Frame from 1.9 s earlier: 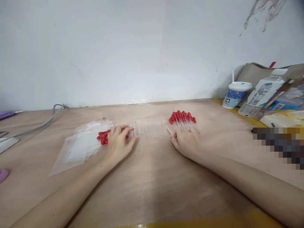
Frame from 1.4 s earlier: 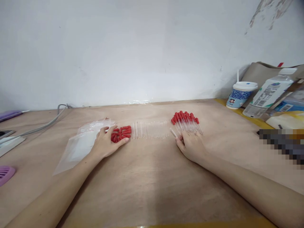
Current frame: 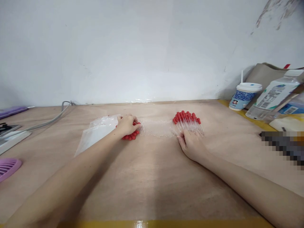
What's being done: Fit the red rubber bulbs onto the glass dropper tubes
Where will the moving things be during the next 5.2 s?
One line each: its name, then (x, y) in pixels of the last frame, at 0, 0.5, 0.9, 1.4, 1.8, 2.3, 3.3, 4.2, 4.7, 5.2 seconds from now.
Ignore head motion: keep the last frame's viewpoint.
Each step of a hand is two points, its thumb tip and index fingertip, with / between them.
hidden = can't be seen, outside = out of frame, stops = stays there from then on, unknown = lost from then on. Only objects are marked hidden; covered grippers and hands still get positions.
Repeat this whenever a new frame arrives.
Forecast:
red rubber bulb: (135, 124) (151, 139) (151, 140) (152, 140) (152, 142) (153, 149) (152, 145) (153, 132) (189, 110) (192, 115)
clear glass dropper tube: (178, 134) (169, 134) (163, 140) (162, 140) (161, 143) (163, 148) (160, 145) (162, 134) (192, 115) hidden
left hand: (141, 124)/(137, 125) (150, 138)/(151, 136) (155, 143)/(149, 141) (156, 144)/(156, 141) (156, 145)/(156, 145) (157, 151)/(158, 151) (156, 148)/(158, 146) (154, 144)/(152, 129) (155, 145)/(155, 143) (155, 145)/(155, 143)
right hand: (180, 136)/(182, 139) (176, 139)/(172, 138) (170, 143)/(168, 144) (169, 145)/(167, 146) (168, 145)/(166, 149) (169, 147)/(171, 151) (162, 144)/(166, 150) (165, 133)/(167, 138) (192, 116)/(193, 123) (185, 121)/(188, 124)

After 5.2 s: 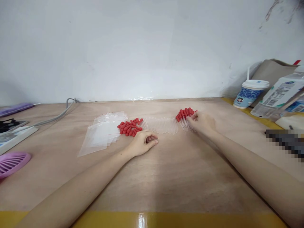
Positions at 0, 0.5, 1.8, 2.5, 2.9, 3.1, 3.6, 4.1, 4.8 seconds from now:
red rubber bulb: hidden hidden (154, 139) (156, 139) (157, 140) (158, 144) (156, 140) (155, 142) (164, 128)
clear glass dropper tube: hidden hidden (168, 137) (165, 138) (165, 140) (165, 143) (166, 139) (165, 141) (171, 132)
left hand: (158, 142)/(158, 140) (146, 131)/(146, 129) (156, 141)/(154, 139) (158, 140)/(161, 138) (159, 142)/(162, 140) (160, 145)/(162, 146) (160, 143)/(162, 138) (160, 145)/(161, 142) (156, 140)/(158, 131)
right hand: (188, 118)/(191, 121) (178, 124)/(180, 127) (174, 140)/(171, 139) (171, 142)/(168, 142) (171, 143)/(167, 143) (171, 143)/(168, 145) (172, 141)/(170, 141) (170, 142)/(169, 144) (176, 133)/(176, 137)

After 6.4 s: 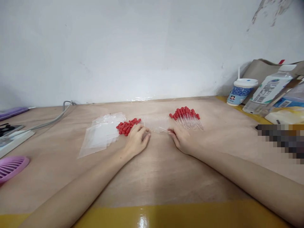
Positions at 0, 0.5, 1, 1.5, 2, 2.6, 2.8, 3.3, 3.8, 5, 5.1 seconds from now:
red rubber bulb: hidden hidden (152, 131) (155, 136) (155, 137) (157, 141) (156, 139) (155, 142) (155, 143) (182, 115) hidden
clear glass dropper tube: (165, 130) (165, 135) (166, 133) (165, 135) (164, 138) (165, 140) (165, 139) (165, 141) (164, 142) hidden hidden
left hand: (147, 133)/(149, 132) (143, 120)/(139, 118) (153, 128)/(152, 126) (158, 139)/(151, 138) (160, 140)/(159, 139) (161, 143)/(162, 143) (160, 142)/(161, 139) (160, 144)/(160, 142) (160, 146)/(161, 143) (159, 143)/(160, 139) (158, 144)/(160, 140)
right hand: (170, 133)/(167, 132) (172, 136)/(167, 136) (173, 135)/(169, 136) (172, 138)/(170, 139) (170, 139)/(167, 142) (170, 140)/(172, 144) (170, 140)/(170, 141) (171, 141)/(170, 143) (168, 142)/(168, 145) (179, 117)/(181, 122) (178, 117)/(180, 122)

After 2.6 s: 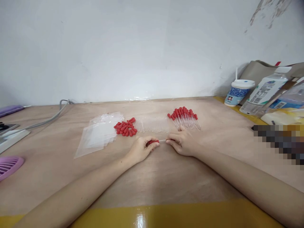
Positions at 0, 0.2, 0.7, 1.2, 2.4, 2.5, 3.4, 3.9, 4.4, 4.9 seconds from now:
red rubber bulb: (154, 141) (154, 139) (153, 142) (153, 143) (180, 116) hidden hidden hidden hidden hidden
clear glass dropper tube: hidden hidden hidden hidden hidden hidden hidden (169, 126) (165, 133) (167, 133)
left hand: (159, 143)/(159, 144) (158, 142)/(159, 139) (158, 144)/(158, 142) (158, 146)/(158, 143) (156, 143)/(157, 139) (156, 144)/(158, 140) (157, 144)/(158, 142) (139, 130)/(135, 129) (135, 128)/(135, 127) (149, 137)/(154, 133)
right hand: (168, 140)/(169, 144) (167, 140)/(167, 141) (169, 141)/(168, 143) (166, 143)/(165, 145) (177, 117)/(179, 122) (176, 118)/(178, 122) (169, 123)/(171, 125) (170, 126)/(168, 126) (173, 135)/(170, 135) (173, 134)/(171, 135)

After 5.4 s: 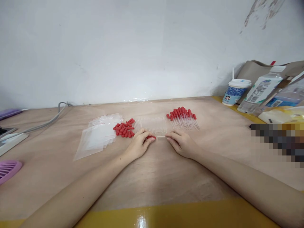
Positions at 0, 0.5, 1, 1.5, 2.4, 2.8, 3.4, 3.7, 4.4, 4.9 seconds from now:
red rubber bulb: (152, 137) (153, 138) (154, 141) (155, 143) (153, 139) (152, 135) (153, 137) stops
left hand: (154, 138)/(156, 138) (156, 141)/(158, 141) (157, 142)/(159, 142) (157, 144)/(159, 144) (156, 141)/(157, 138) (156, 137)/(156, 135) (157, 140)/(157, 138) (156, 142)/(158, 140) (157, 144)/(159, 143) (157, 142)/(158, 141)
right hand: (169, 139)/(165, 138) (169, 141)/(163, 140) (170, 141)/(165, 142) (167, 142)/(170, 148) (165, 141)/(165, 148) (162, 138)/(163, 146) (167, 138)/(168, 141) (168, 139)/(167, 141) (168, 141)/(170, 145) (168, 140)/(167, 141)

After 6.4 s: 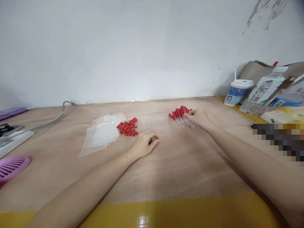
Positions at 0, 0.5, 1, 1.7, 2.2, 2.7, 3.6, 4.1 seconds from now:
red rubber bulb: (191, 111) (184, 109) hidden hidden hidden hidden hidden hidden
clear glass dropper tube: hidden hidden hidden (168, 132) (166, 136) (164, 137) (166, 140) (165, 141)
left hand: (159, 141)/(159, 140) (158, 141)/(159, 141) (144, 131)/(142, 128) (151, 138)/(155, 134) (153, 137)/(154, 132) (159, 138)/(159, 139) (161, 143)/(162, 143) (161, 145)/(161, 142)
right hand: (186, 115)/(190, 121) (179, 115)/(181, 117) (170, 123)/(171, 124) (174, 133)/(170, 132) (173, 138)/(170, 138) (171, 140)/(167, 140) (173, 142)/(170, 143) (168, 142)/(168, 145)

